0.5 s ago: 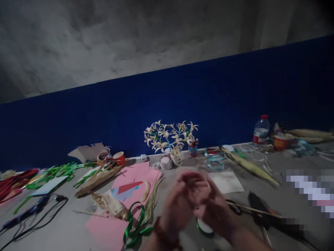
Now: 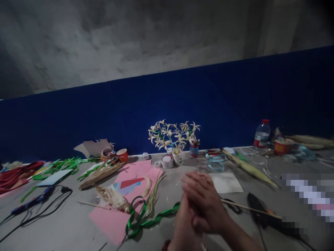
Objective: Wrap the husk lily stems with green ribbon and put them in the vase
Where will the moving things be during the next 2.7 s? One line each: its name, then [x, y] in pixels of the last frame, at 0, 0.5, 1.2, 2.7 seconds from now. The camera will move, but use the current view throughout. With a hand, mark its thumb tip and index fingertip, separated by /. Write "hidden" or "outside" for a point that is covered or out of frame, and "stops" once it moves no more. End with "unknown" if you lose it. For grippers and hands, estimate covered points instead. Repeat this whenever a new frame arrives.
left hand: [189, 188]/[202, 172] [210, 207]/[223, 195] [173, 211]/[176, 203] unknown
right hand: [194, 198]/[188, 177] [210, 184]/[189, 184] [216, 238]/[211, 227] [201, 239]/[197, 235]

